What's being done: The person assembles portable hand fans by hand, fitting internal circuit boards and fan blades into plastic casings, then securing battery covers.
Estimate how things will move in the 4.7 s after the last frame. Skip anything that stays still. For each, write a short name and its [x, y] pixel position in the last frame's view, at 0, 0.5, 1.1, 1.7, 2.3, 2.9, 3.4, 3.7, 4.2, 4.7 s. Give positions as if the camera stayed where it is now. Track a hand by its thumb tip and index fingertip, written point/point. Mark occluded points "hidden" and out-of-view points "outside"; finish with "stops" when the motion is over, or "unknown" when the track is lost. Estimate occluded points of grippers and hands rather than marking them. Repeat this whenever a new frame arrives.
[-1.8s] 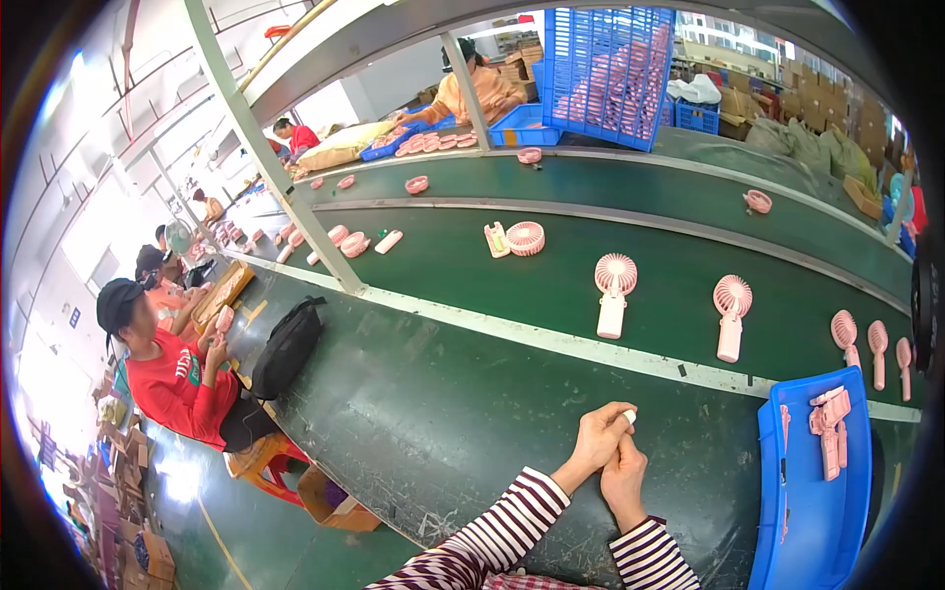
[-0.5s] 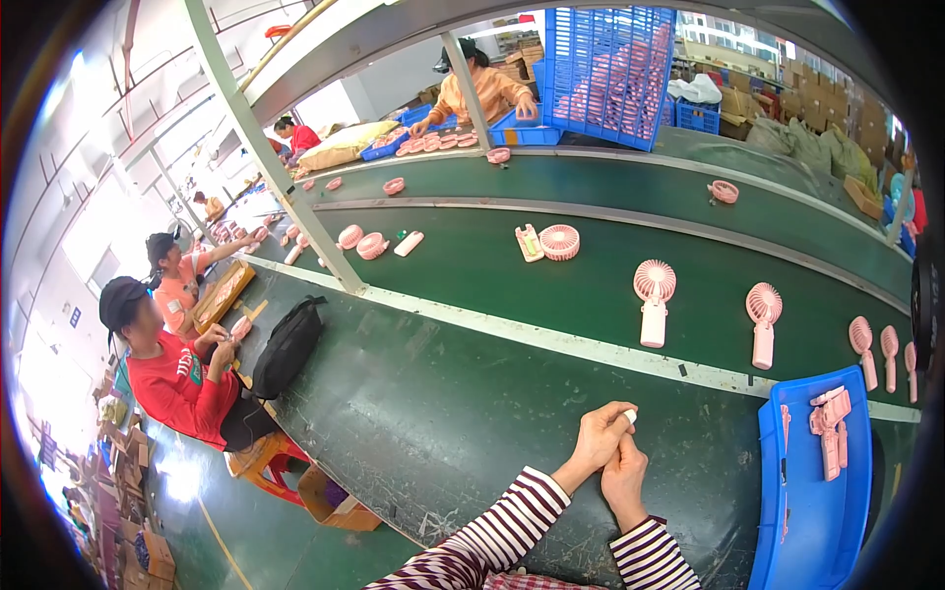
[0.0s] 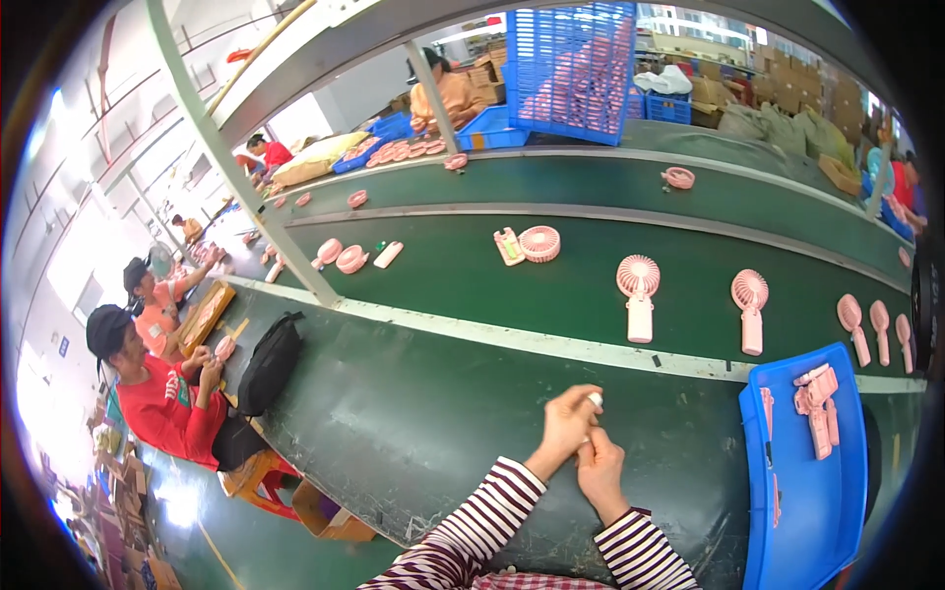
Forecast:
pink round fan head: [539, 243] [539, 243] [574, 242] [565, 368] [533, 461] [608, 489] [591, 483] [598, 471] [493, 455] [526, 481]
pink fan handle casing with battery and circuit board: [509, 246] [509, 246] [543, 266] [531, 443] [498, 498] [541, 514] [558, 535] [565, 525] [499, 521] [515, 544]
left hand: [590, 397]/[597, 388] [525, 289]/[523, 289] [533, 273]/[534, 276] [506, 432]/[518, 423] [501, 505]/[488, 484] [550, 492]/[565, 497] [582, 528]/[587, 514] [582, 508]/[587, 502] [548, 464]/[556, 473] [572, 486]/[578, 497]
right hand: [587, 436]/[582, 428] [585, 449]/[579, 440] [582, 452]/[577, 443] [612, 427]/[624, 406] [552, 458]/[585, 410] [645, 453]/[633, 431] [606, 440]/[595, 438] [609, 433]/[599, 429] [598, 500]/[599, 481] [586, 492]/[583, 482]

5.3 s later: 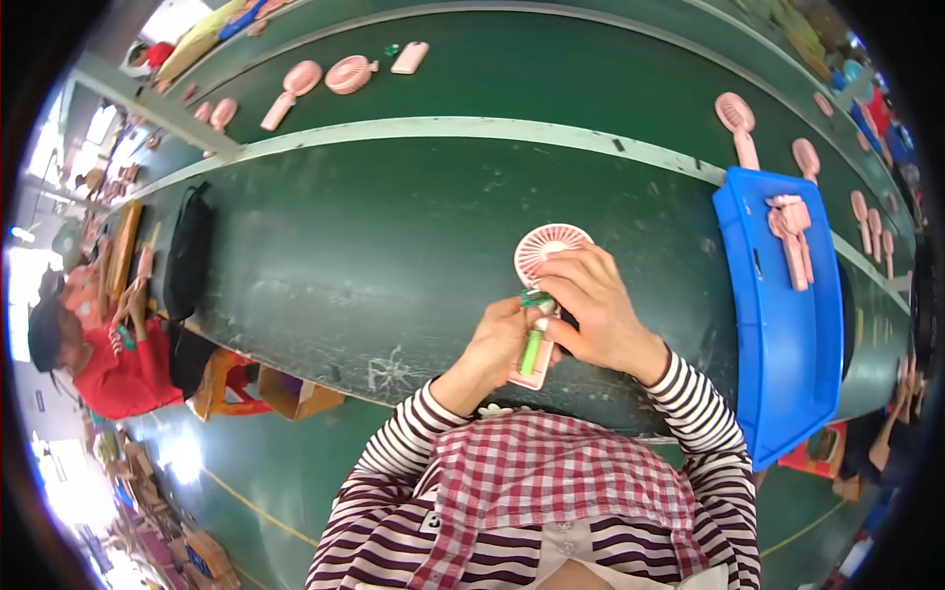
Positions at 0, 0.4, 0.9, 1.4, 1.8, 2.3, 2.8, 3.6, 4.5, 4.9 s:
pink round fan head: [551, 252] [557, 268] [547, 258] [548, 256] [553, 263] [557, 264] [556, 265] [556, 273] stops
pink fan handle casing with battery and circuit board: [533, 351] [539, 360] [541, 351] [554, 349] [555, 354] [555, 357] [555, 357] [559, 364] stops
left hand: [542, 302]/[554, 310] [552, 315]/[560, 323] [535, 302]/[560, 307] [542, 298]/[561, 300] [537, 301]/[559, 305] [541, 298]/[567, 304] [540, 300]/[562, 305] [544, 310]/[563, 319] [555, 331]/[565, 330] [554, 322]/[565, 325]
right hand: [554, 318]/[546, 283] [569, 319]/[568, 307] [575, 334]/[575, 327] [570, 346]/[571, 336] [580, 331]/[577, 319] [587, 320]/[580, 312] [588, 324]/[577, 314] [578, 348]/[573, 326] [572, 352]/[573, 335] [577, 349]/[578, 334]

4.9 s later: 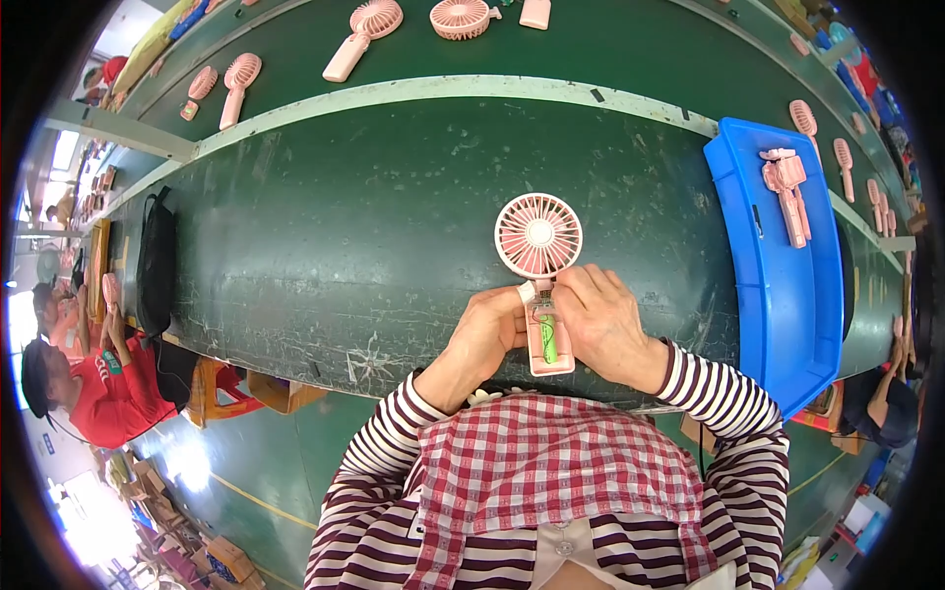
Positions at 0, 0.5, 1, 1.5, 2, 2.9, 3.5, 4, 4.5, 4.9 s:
pink round fan head: [537, 235] [537, 235] [541, 234] [538, 234] [536, 234] [504, 212] [507, 205] [502, 224] [515, 220] [523, 231]
pink fan handle casing with battery and circuit board: [549, 335] [548, 333] [546, 334] [544, 335] [542, 335] [550, 286] [544, 300] [531, 309] [549, 313] [556, 324]
pink plastic handle cover: hidden hidden hidden hidden hidden hidden [823, 228] [792, 209] [697, 295] [579, 434]
left hand: [536, 288]/[549, 289] [543, 301]/[552, 293] [537, 296]/[547, 292] [530, 305]/[544, 293] [536, 298]/[544, 294] [528, 270]/[535, 258] [527, 264]/[537, 253] [519, 272]/[528, 268] [534, 274]/[544, 269] [545, 284]/[553, 281]
right hand: [564, 316]/[563, 299] [562, 314]/[563, 299] [561, 310]/[562, 296] [558, 315]/[561, 298] [555, 311]/[558, 297] [540, 296]/[560, 241] [618, 287]/[637, 234] [777, 221]/[783, 206] [732, 304]/[725, 258] [603, 431]/[576, 411]

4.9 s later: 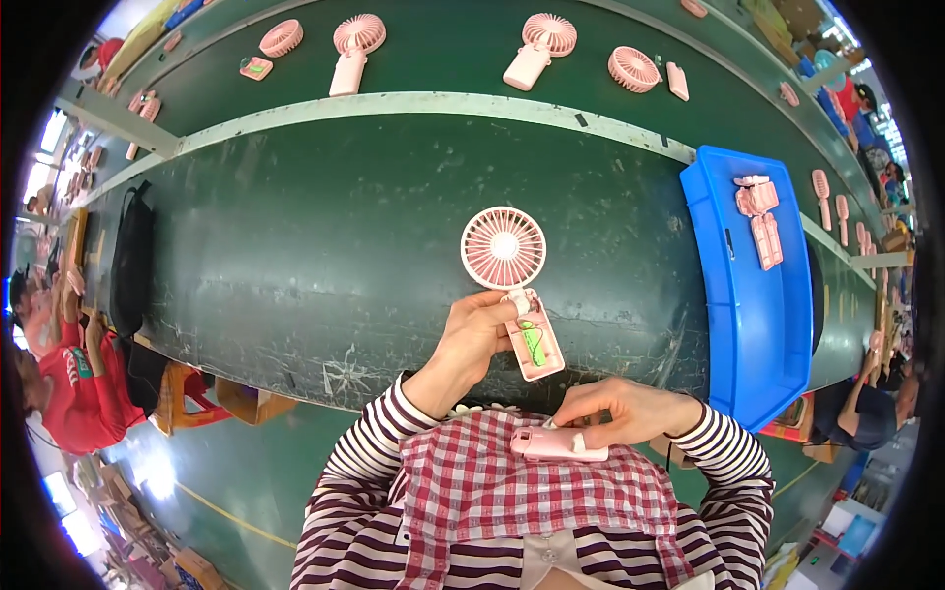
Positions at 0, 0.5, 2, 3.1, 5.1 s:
pink round fan head: [503, 248] [506, 246] [506, 243] [501, 217] [310, 28]
pink fan handle casing with battery and circuit board: [533, 339] [541, 337] [531, 327] [536, 300] [309, 57]
pink plastic handle cover: [560, 444] [589, 342] [539, 327] [549, 299] [309, 60]
left hand: [523, 299]/[530, 297] [533, 296]/[541, 296] [533, 286]/[542, 292] [519, 283]/[534, 260] [337, 90]/[319, 78]
right hand: [581, 442]/[553, 422] [596, 384]/[597, 331] [540, 352]/[553, 310] [520, 322]/[527, 298] [481, 255]/[486, 241]

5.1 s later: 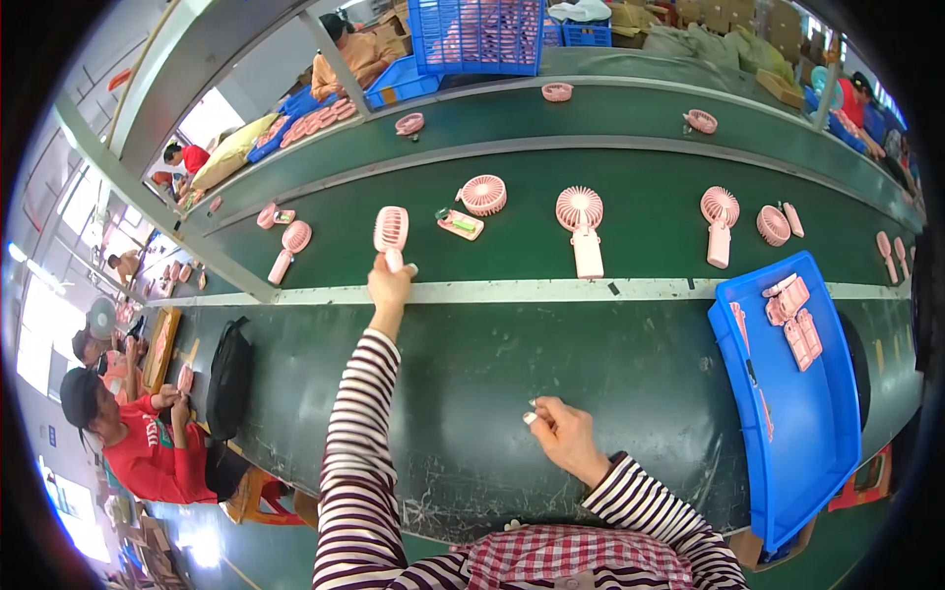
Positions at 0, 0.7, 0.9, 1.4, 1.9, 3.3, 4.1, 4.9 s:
pink round fan head: [391, 229] [441, 208] stops
pink fan handle casing with battery and circuit board: [394, 261] [453, 242] stops
pink plastic handle cover: [394, 261] [453, 242] stops
pink round fan head: [483, 195] [519, 191] [505, 216] [594, 405] [651, 414] [591, 418] [568, 409] [558, 396]
pink fan handle casing with battery and circuit board: [461, 224] [507, 228] [517, 253] [514, 468] [556, 476] [566, 486] [553, 484] [560, 475]
left hand: [420, 269]/[404, 256] [486, 197]/[489, 200] [481, 204]/[486, 209] [551, 420]/[551, 429] [552, 478]/[550, 454] [581, 458]/[581, 456] [559, 441]/[572, 441] [550, 432]/[569, 428]
right hand: [539, 417]/[543, 405] [540, 411]/[543, 403] [546, 407]/[548, 397] [620, 399]/[590, 391] [651, 429]/[675, 379] [607, 416]/[603, 384] [574, 465]/[575, 453] [576, 473]/[578, 469]

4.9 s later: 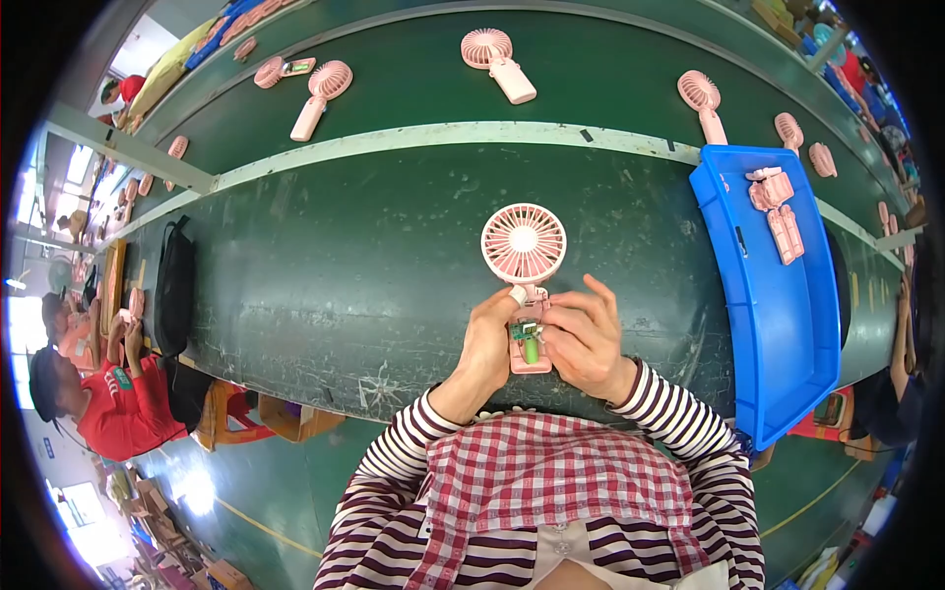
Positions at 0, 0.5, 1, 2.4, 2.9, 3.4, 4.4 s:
pink round fan head: [523, 243] [527, 254] [534, 260] [535, 271] [535, 274] [528, 270] [504, 252]
pink fan handle casing with battery and circuit board: [530, 344] [537, 350] [542, 353] [546, 363] [543, 367] [543, 364] [539, 335]
left hand: [514, 291]/[536, 287] [520, 296]/[540, 294] [522, 298]/[547, 301] [540, 332]/[550, 323] [539, 330]/[549, 328] [538, 323]/[547, 318] [526, 305]/[533, 294]
right hand: [549, 339]/[552, 334] [559, 327]/[555, 316] [574, 315]/[564, 304] [561, 342]/[555, 326] [560, 339]/[558, 331] [562, 336]/[555, 323] [605, 312]/[625, 265]

